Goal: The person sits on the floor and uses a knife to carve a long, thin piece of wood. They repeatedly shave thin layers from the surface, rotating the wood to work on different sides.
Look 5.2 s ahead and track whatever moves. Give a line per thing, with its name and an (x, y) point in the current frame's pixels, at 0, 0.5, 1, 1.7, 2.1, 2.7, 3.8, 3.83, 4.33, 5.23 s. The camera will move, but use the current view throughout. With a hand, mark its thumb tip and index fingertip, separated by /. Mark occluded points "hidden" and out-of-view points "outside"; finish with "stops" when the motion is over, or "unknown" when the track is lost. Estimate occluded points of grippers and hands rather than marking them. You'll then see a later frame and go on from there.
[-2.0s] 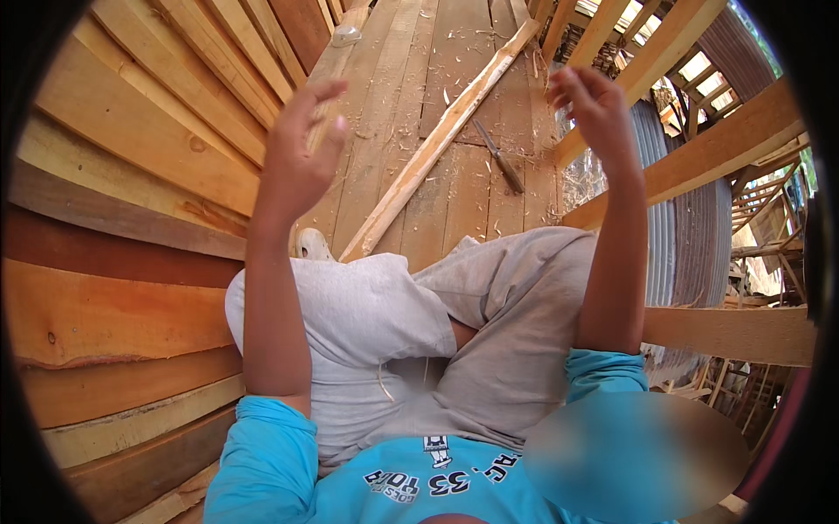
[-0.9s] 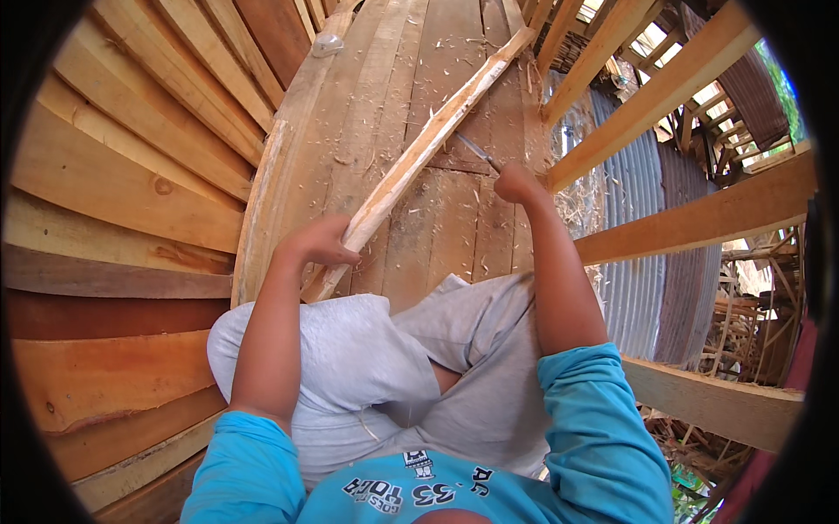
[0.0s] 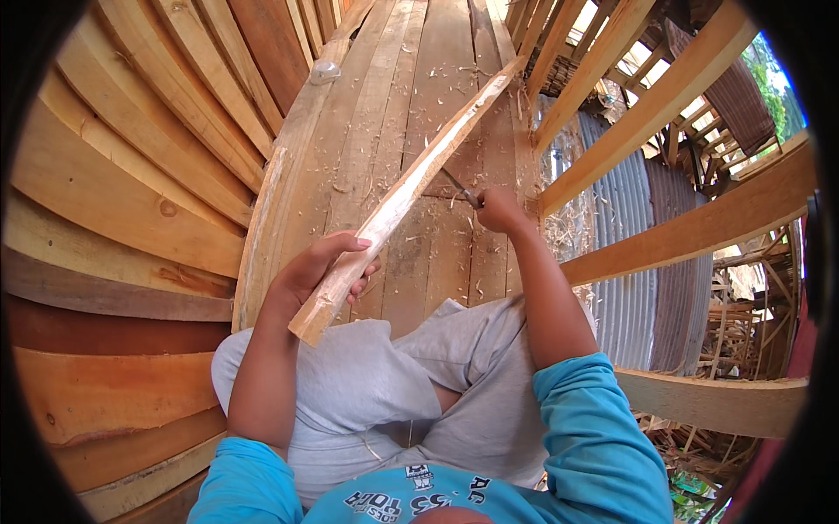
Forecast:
long carved wooden stick: (413, 181) (408, 197) (401, 210) (460, 216) (420, 214) (386, 200) (394, 226) (392, 225) (331, 227) (340, 183)
knife with dark handle: (468, 195) (464, 205) (468, 212) (494, 216) (503, 208) (493, 155) (463, 162) (464, 162) (417, 195) (471, 155)
left hand: (367, 242)/(378, 249) (385, 246)/(392, 249) (380, 263)/(392, 263) (448, 259)/(450, 253) (365, 238)/(403, 243) (347, 273)/(377, 253) (303, 262)/(351, 262) (307, 262)/(351, 254) (300, 327)/(284, 241) (212, 273)/(226, 243)
right hand: (483, 209)/(485, 208) (477, 221)/(480, 224) (477, 229)/(474, 233) (467, 198)/(465, 205) (491, 195)/(484, 202) (485, 160)/(477, 166) (446, 156)/(434, 171) (447, 155)/(433, 170) (387, 187)/(381, 207) (438, 151)/(444, 166)

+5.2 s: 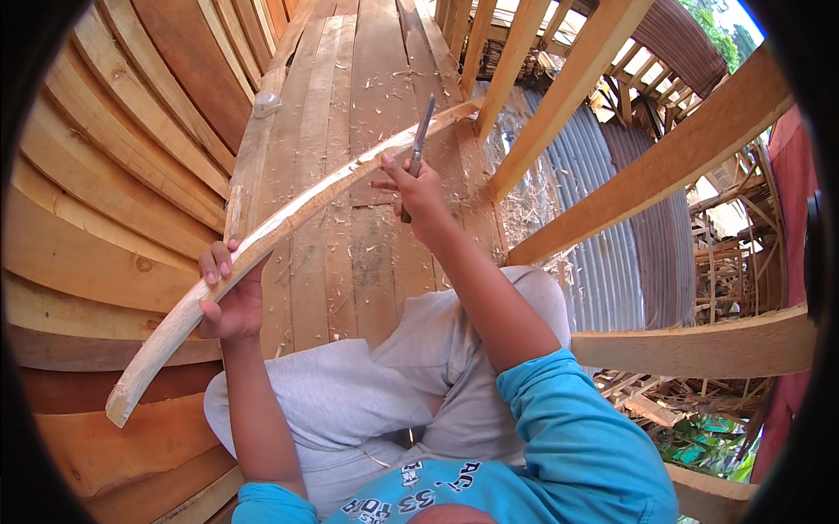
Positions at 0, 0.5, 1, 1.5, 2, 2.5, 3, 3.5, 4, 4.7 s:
long carved wooden stick: (302, 207) (307, 192) (323, 189) (333, 187) (332, 195) (295, 206) (300, 216) (273, 240) (257, 247) (268, 241)
knife with dark handle: (417, 155) (406, 150) (397, 146) (406, 143) (409, 148) (404, 151) (412, 151) (406, 156) (404, 156) (409, 165)
left hand: (203, 309)/(212, 281) (195, 337)/(196, 302) (223, 318)/(211, 283) (264, 300)/(253, 263) (279, 293)/(266, 256) (269, 265)/(260, 214) (255, 258)/(255, 209) (275, 263)/(258, 210) (261, 254)/(248, 207) (289, 230)/(284, 206)
right hand: (388, 157)/(398, 170) (373, 167)/(393, 172) (366, 167)/(385, 172) (376, 155)/(393, 163) (382, 157)/(400, 166) (379, 163)/(384, 161) (387, 160)/(389, 155) (385, 165)/(388, 161) (382, 174)/(386, 162) (390, 176)/(390, 167)

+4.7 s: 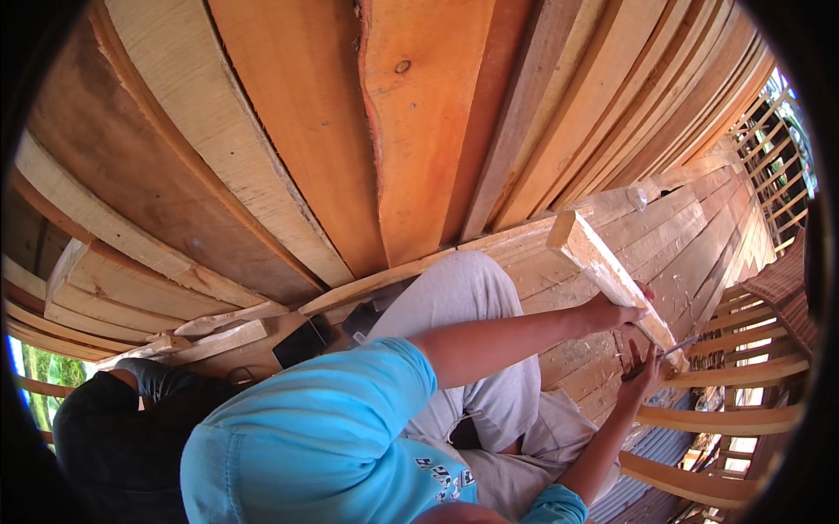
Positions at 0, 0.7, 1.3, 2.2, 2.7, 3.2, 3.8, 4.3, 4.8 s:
long carved wooden stick: (627, 293) (626, 296) (621, 303) (632, 313) (619, 313) (611, 317) (611, 316) (616, 318) (621, 313)
left hand: (646, 313)/(651, 299) (641, 317)/(642, 304) (634, 324)/(647, 302) (628, 304)/(625, 292) (627, 303)/(622, 304) (622, 309)/(618, 309) (616, 300)/(615, 309) (595, 305)/(607, 294) (610, 312)/(612, 300)

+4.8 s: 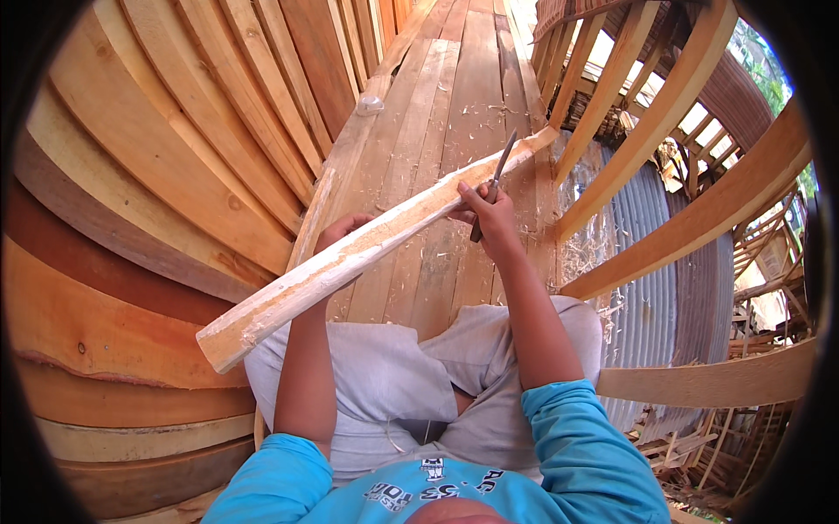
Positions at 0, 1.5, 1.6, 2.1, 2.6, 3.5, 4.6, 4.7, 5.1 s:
long carved wooden stick: (400, 223) (367, 219) (368, 218) (369, 209) (380, 214) (346, 210) (361, 214) stops
knife with dark handle: (494, 183) (430, 224) (427, 224) (474, 193) (474, 196) (443, 195) (490, 184) stops
left hand: (381, 241)/(380, 226) (331, 243)/(326, 246) (326, 242)/(321, 246) (309, 233)/(304, 236) (319, 240)/(313, 242) (208, 247)/(210, 247) (211, 263)/(214, 260) (212, 257)/(214, 259) (207, 251)/(209, 257)
right hand: (467, 186)/(480, 197) (443, 210)/(446, 239) (446, 211)/(451, 235) (489, 192)/(491, 211) (489, 195)/(490, 214) (456, 182)/(452, 210) (472, 178)/(469, 200) stops

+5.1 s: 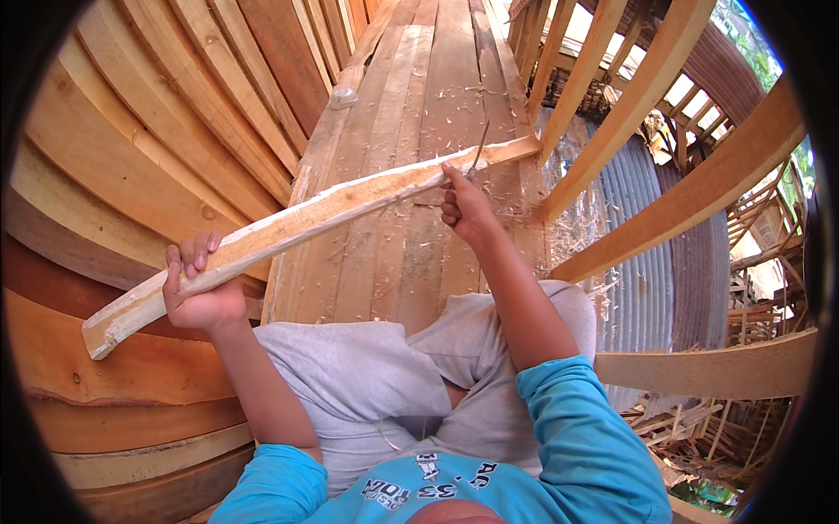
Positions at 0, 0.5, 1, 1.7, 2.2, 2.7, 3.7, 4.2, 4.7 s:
long carved wooden stick: (325, 211) (311, 220) (296, 224) (303, 224) (301, 226) stops
knife with dark handle: (471, 172) (476, 174) (453, 177) (407, 209) (411, 200) (406, 194) (410, 189) (411, 202) (412, 205)
left hand: (174, 268)/(179, 273) (173, 272)/(175, 273) (199, 259)/(203, 254) (208, 255)/(210, 261) (208, 247)/(214, 255) (213, 237)/(218, 243) (221, 230)/(224, 237) (205, 251)/(212, 258) (207, 251)/(213, 257)
right hand: (446, 164)/(449, 185) (450, 165)/(454, 187) (449, 172)/(441, 201) (424, 199)/(426, 226) (431, 192)/(435, 214) (426, 192)/(427, 214) (426, 186)/(431, 205) (426, 200)/(429, 227) (428, 201)/(429, 234)

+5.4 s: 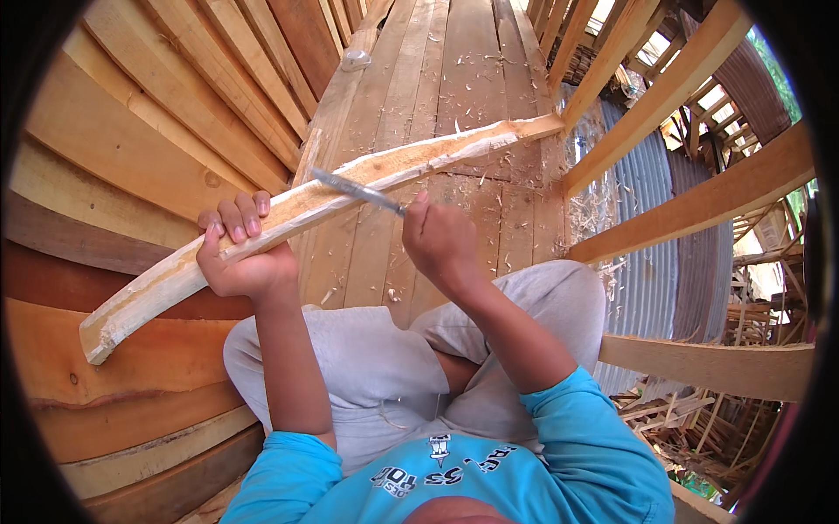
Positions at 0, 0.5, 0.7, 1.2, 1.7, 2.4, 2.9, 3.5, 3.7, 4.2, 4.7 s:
long carved wooden stick: (334, 191) (332, 192) (333, 191) (322, 194) (320, 194) (332, 189) (336, 187) (349, 182) (352, 181) (370, 173) (331, 191)
knife with dark handle: (396, 208) (420, 178) (443, 173) (437, 171) (475, 143) (452, 165) (445, 158) (447, 163) (457, 161) (581, 134) (679, 173)
right hand: (420, 198)/(427, 231) (445, 175)/(437, 207) (452, 174)/(449, 207) (462, 170)/(461, 200) (484, 149)/(483, 178) (464, 167)/(455, 200) (443, 167)/(453, 205) (452, 158)/(470, 200) (462, 155)/(476, 197) (577, 135)/(580, 172) (717, 148)/(660, 111)

